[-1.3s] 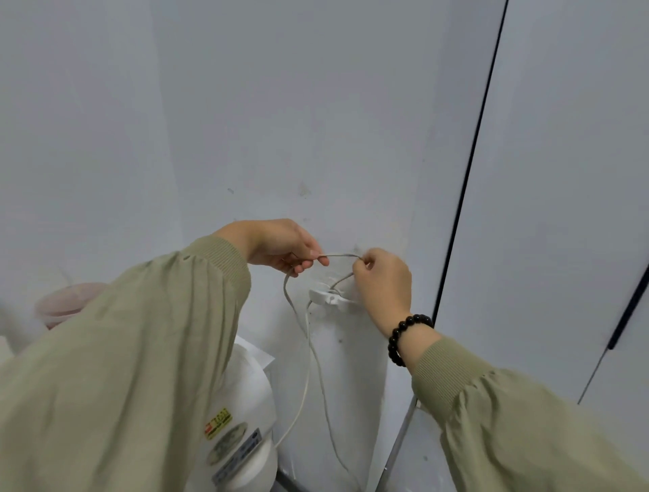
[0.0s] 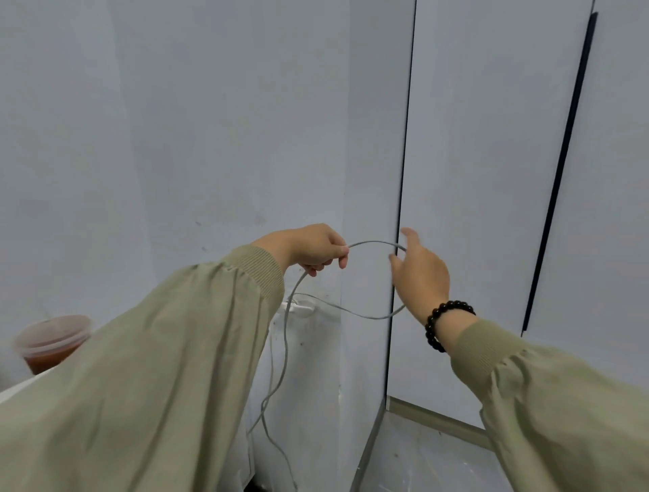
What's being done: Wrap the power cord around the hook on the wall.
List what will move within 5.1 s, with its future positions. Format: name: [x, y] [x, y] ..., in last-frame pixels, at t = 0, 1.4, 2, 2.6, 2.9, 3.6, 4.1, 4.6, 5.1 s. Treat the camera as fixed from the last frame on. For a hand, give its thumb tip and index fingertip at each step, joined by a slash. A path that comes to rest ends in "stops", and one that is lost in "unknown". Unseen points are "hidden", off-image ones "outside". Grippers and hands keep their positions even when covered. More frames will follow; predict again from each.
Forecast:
white power cord: [373, 241] [389, 250] [326, 346] [316, 360] [310, 369] [275, 317] [272, 297] [261, 287] [260, 282]
left hand: [345, 247]/[342, 266] [297, 294]/[322, 292] [299, 306]/[306, 306] [284, 300]/[300, 308] [277, 292]/[288, 294] [257, 326]/[266, 330] [260, 293]/[268, 298] [252, 283]/[259, 284] [246, 281]/[251, 281]
right hand: [395, 250]/[401, 235] [408, 254]/[381, 275] [365, 321]/[366, 331] [314, 325]/[316, 334] [316, 328]/[315, 340] [296, 332]/[284, 318] [314, 307]/[314, 312] [291, 305]/[297, 310] [281, 281]/[290, 292]

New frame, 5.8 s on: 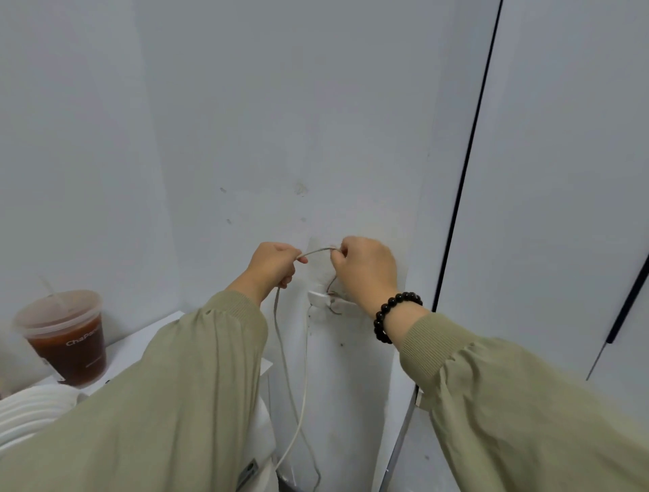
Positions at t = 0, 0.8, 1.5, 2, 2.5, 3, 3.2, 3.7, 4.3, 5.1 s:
white power cord: [317, 251] [415, 201] [494, 173] [470, 155] [431, 249] [367, 271] [356, 266] [370, 291] [360, 322] [314, 314]
left hand: [296, 254]/[306, 263] [357, 201]/[358, 238] [338, 230]/[308, 259] [352, 146]/[391, 191] [346, 312]/[359, 299] [332, 319]/[357, 298] [322, 319]/[350, 307] [318, 316]/[350, 310] [327, 305]/[347, 308] [286, 321]/[297, 327]
right hand: [343, 245]/[349, 263] [451, 212]/[460, 230] [542, 223]/[517, 234] [493, 235]/[471, 236] [455, 261]/[447, 251] [376, 281]/[383, 289] [367, 251]/[392, 268] [387, 281]/[410, 300] [372, 340]/[364, 337] [338, 326]/[320, 314]

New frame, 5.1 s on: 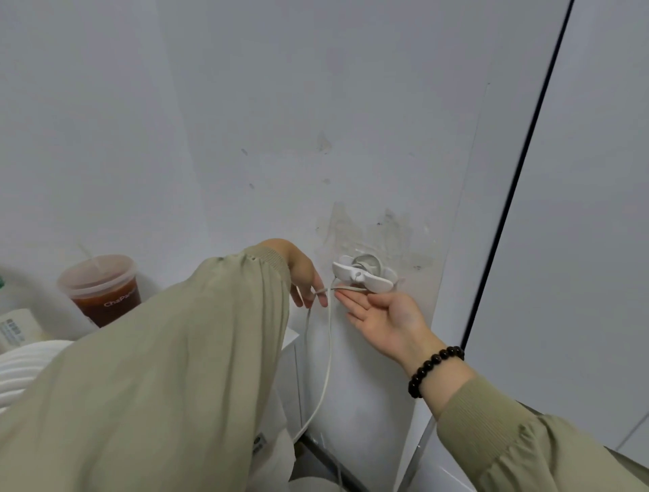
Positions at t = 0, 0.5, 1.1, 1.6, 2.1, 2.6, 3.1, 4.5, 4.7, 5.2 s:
white power cord: [338, 288] [330, 252] [349, 238] [340, 224] [351, 217] [410, 176] [423, 135] [501, 137] [438, 243] [408, 240]
left hand: [307, 294]/[320, 301] [328, 252]/[315, 261] [350, 223]/[342, 237] [325, 209]/[326, 215] [329, 232]/[329, 242] [338, 224]/[338, 240] [318, 116]/[289, 159] [408, 204]/[430, 208] [325, 274]/[363, 280] [340, 302]/[381, 277]
right hand: [363, 303]/[344, 288] [399, 296]/[389, 309] [379, 283]/[362, 279] [350, 240]/[357, 259] [381, 227]/[387, 251] [453, 187]/[454, 223] [488, 200]/[472, 220] [500, 230]/[477, 229] [483, 202]/[476, 234] [425, 226]/[428, 231]

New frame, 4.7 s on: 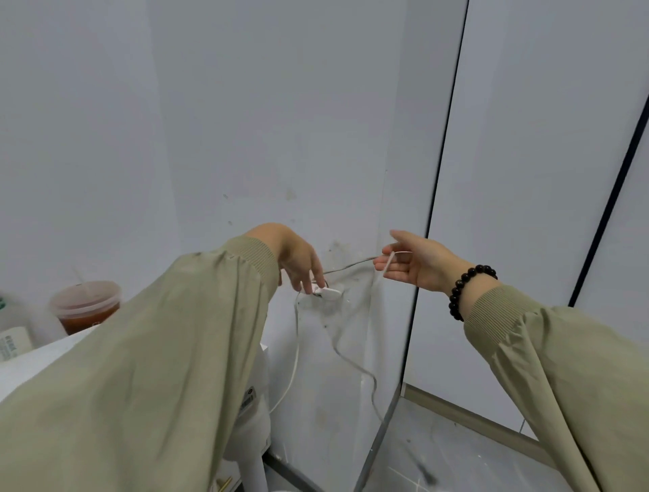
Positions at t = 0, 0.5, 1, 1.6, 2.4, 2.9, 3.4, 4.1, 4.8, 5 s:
white power cord: [365, 261] [348, 260] [346, 283] [339, 302] [308, 306] [295, 281] [298, 270] [297, 260] [329, 214] [349, 198]
left hand: [295, 281]/[320, 287] [304, 304]/[332, 287] [298, 291]/[332, 287] [276, 284]/[281, 294] [288, 314]/[290, 324] [283, 273]/[286, 280] [290, 265]/[296, 265] [289, 247]/[294, 252] [296, 244]/[302, 248] [288, 231]/[283, 243]
right hand: [389, 236]/[385, 254] [357, 251]/[360, 254] [370, 277]/[369, 287] [341, 315]/[336, 324] [325, 314]/[317, 300] [338, 288]/[332, 282] [336, 307]/[332, 298] [299, 266]/[319, 281] [352, 216]/[347, 222] [369, 206]/[359, 213]

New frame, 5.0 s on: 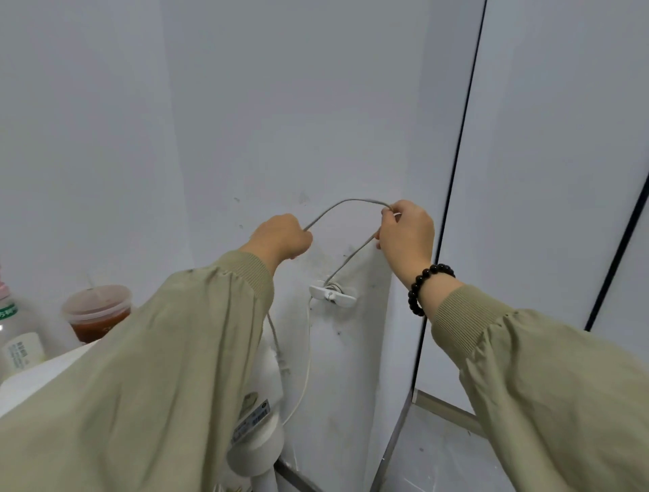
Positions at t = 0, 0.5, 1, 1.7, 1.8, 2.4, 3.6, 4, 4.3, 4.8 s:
white power cord: [367, 201] [390, 194] [383, 248] [362, 278] [365, 288] [350, 311] [324, 308] [304, 292] [308, 278] [310, 266]
left hand: [303, 235]/[298, 248] [313, 167]/[341, 198] [334, 314]/[344, 284] [320, 315]/[348, 301] [319, 308]/[347, 302] [300, 294]/[310, 303] [296, 331]/[301, 336] [296, 292]/[289, 301] [297, 273]/[296, 282] [296, 258]/[299, 265]
right hand: [389, 210]/[378, 217] [432, 235]/[410, 230] [421, 245]/[410, 244] [392, 285]/[389, 290] [396, 301]/[391, 303] [360, 333]/[355, 344] [335, 309]/[330, 307] [345, 309]/[344, 324] [351, 310]/[346, 302] [334, 303]/[341, 301]

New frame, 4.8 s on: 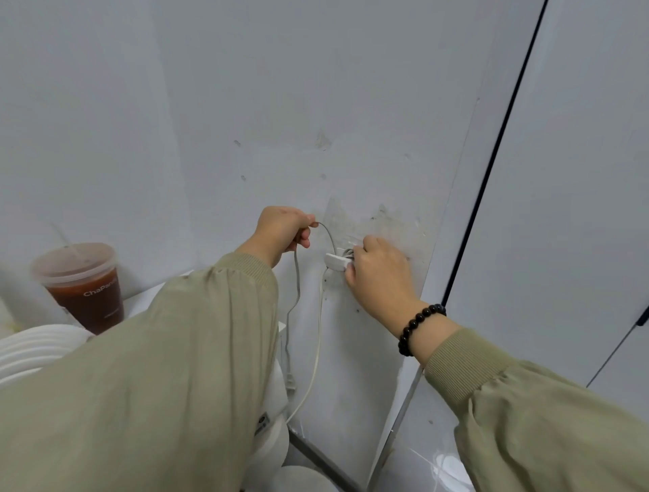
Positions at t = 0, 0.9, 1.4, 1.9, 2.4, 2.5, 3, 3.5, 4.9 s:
white power cord: [327, 229] [373, 236] [361, 238] [373, 200] [359, 226] [355, 230] [381, 264] [364, 285] [348, 255]
left hand: [309, 219]/[313, 227] [326, 276]/[338, 290] [335, 302]/[363, 298] [346, 278]/[362, 286] [354, 275]/[365, 258] [355, 283]/[369, 266] [349, 292]/[374, 273] [299, 258]/[306, 263] [318, 249]/[315, 258]
right hand: [355, 277]/[364, 275] [360, 206]/[360, 231] [380, 182]/[376, 207] [405, 142]/[393, 147] [374, 216]/[381, 231] [366, 216]/[377, 234] [420, 277]/[413, 290] [367, 300]/[358, 318] [372, 292]/[357, 296]

